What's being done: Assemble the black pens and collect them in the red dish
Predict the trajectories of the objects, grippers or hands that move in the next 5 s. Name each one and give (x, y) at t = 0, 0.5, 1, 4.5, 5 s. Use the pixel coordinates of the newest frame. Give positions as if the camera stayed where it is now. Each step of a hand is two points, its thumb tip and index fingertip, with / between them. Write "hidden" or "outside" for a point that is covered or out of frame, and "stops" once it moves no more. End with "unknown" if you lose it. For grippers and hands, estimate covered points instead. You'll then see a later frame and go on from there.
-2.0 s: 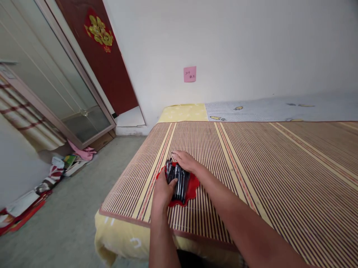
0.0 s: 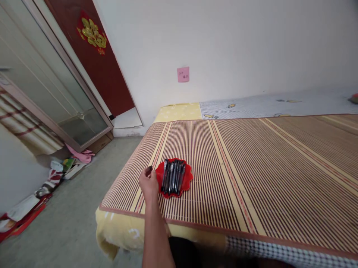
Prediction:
bunch of black pens: (173, 177) (173, 177) (171, 169) (173, 173) (171, 170)
left hand: (153, 170)/(153, 167) (162, 186)/(162, 186) (176, 175)/(165, 162) (172, 167)/(168, 164) (175, 170)/(171, 168)

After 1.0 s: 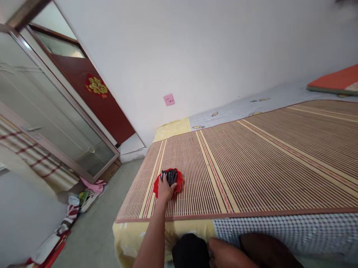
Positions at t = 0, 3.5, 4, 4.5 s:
left hand: (175, 183)/(164, 174) (169, 176)/(166, 175) stops
right hand: (217, 266)/(212, 260) (215, 263)/(210, 253) stops

